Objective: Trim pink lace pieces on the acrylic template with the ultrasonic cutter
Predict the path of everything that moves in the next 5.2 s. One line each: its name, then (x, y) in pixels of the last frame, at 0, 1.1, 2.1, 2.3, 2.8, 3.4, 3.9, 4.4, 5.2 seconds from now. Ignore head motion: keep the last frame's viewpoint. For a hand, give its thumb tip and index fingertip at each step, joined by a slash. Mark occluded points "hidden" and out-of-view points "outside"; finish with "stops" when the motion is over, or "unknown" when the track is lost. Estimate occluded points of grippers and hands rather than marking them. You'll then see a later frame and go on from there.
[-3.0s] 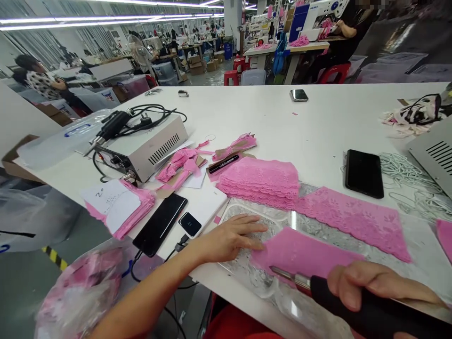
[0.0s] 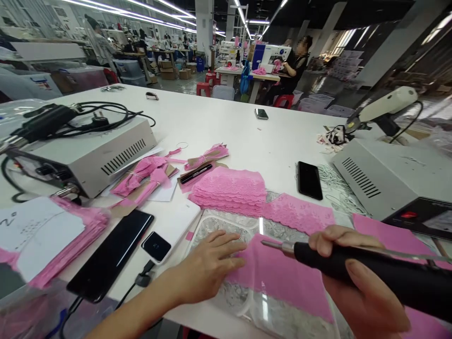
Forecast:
black handheld ultrasonic cutter: (367, 270) (363, 251) outside outside outside outside outside outside outside
left hand: (225, 265)/(246, 264) (246, 268)/(259, 258) (244, 257)/(264, 255) (253, 262)/(270, 252) (250, 262)/(268, 251) (266, 265)/(284, 256) (302, 297)/(323, 281) (304, 301)/(323, 282) (306, 310)/(324, 286)
right hand: (348, 257)/(343, 246) (328, 235)/(323, 225) (422, 257)/(416, 243) (434, 270)/(425, 257) (450, 276)/(444, 262) (451, 277)/(448, 262) outside outside (445, 275)/(439, 260)

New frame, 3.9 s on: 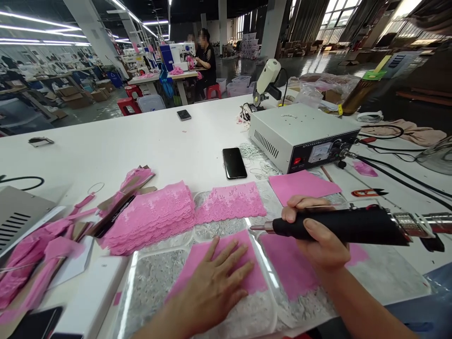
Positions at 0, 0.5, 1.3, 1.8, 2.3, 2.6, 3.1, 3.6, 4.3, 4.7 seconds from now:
black handheld ultrasonic cutter: (343, 227) (336, 228) (331, 228) (331, 230) (344, 237) (339, 237) (354, 250) (353, 254) (314, 239) (289, 235)
left hand: (244, 290)/(255, 263) (245, 293)/(255, 264) (248, 301)/(257, 267) (247, 301)/(257, 267) (243, 329)/(252, 285) (243, 331)/(251, 289) (240, 338)/(248, 291) outside/(234, 296) (194, 335)/(202, 295) (196, 332)/(200, 293)
right hand: (307, 220)/(301, 210) (302, 222)/(296, 212) (295, 222)/(290, 213) (291, 222)/(288, 218) (311, 235)/(302, 227) (306, 235)/(297, 227) (321, 246)/(313, 238) (320, 251)/(311, 243) (287, 233)/(282, 225) (263, 230)/(257, 223)

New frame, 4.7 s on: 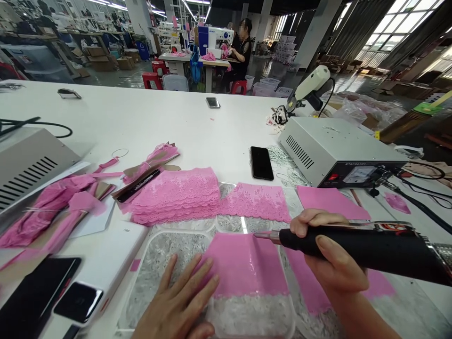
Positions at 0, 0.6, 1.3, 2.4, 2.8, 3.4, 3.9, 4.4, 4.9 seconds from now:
black handheld ultrasonic cutter: (360, 248) (327, 243) (294, 243) (266, 248) (263, 260) (247, 272) (223, 295) (258, 282) (312, 289)
left hand: (214, 316)/(221, 279) (210, 329)/(215, 285) outside/(205, 296) outside/(199, 302) outside/(197, 307) outside/(195, 311) outside/(196, 320) outside/(194, 318) outside/(198, 306)
right hand: (319, 235)/(314, 226) (297, 233)/(292, 227) (273, 233)/(268, 226) (249, 239)/(246, 233) (248, 252)/(243, 244) (234, 263)/(231, 255) (211, 286)/(212, 275) (242, 276)/(235, 261) (273, 278)/(265, 266)

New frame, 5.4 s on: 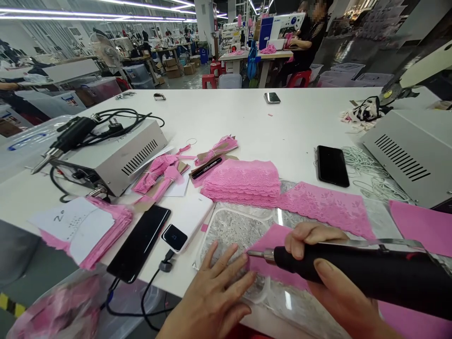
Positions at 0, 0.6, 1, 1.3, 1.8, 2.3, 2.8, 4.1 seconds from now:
black handheld ultrasonic cutter: (357, 268) outside outside outside outside hidden hidden hidden
left hand: (243, 301)/(257, 275) (250, 280)/(266, 271) (379, 317)/(400, 306) (390, 326)/(405, 306) (395, 330)/(405, 305) (374, 298)/(391, 282) (365, 295)/(382, 279) unknown
right hand: (318, 256)/(312, 245) outside outside outside outside unknown

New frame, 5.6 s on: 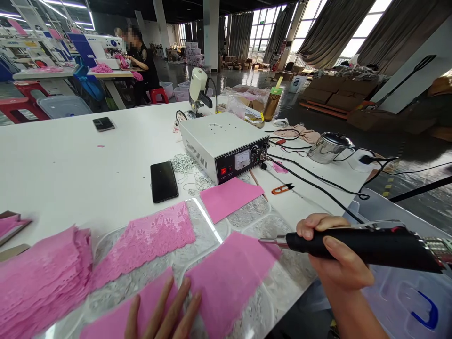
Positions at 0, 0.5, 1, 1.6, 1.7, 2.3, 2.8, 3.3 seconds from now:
black handheld ultrasonic cutter: (360, 247) (343, 240) (330, 238) (287, 247) (288, 247) (280, 253) (279, 250) (264, 263)
right hand: (328, 239)/(319, 231) (315, 234)/(308, 226) (304, 232)/(299, 226) (272, 241)/(267, 232) (272, 241)/(267, 232) (269, 243)/(265, 236) (273, 243)/(268, 234) (252, 255)/(247, 246)

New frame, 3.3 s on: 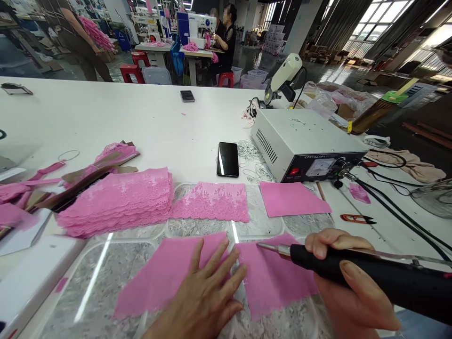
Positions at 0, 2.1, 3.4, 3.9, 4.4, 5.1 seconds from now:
black handheld ultrasonic cutter: (367, 275) (377, 324) (370, 294) (370, 294) (370, 294) hidden
pink lace piece: (277, 276) (277, 276) (271, 273) (216, 270) (188, 278) (186, 280)
left hand: (242, 300)/(247, 268) (249, 335)/(255, 324) (305, 255)/(307, 247) (172, 253)/(173, 257) (117, 305)/(125, 317) (109, 318)/(123, 324)
right hand: (342, 260)/(336, 248) (360, 309)/(344, 302) (362, 332)/(348, 307) (234, 304)/(233, 276) (228, 254)/(228, 244) (221, 240)/(226, 239)

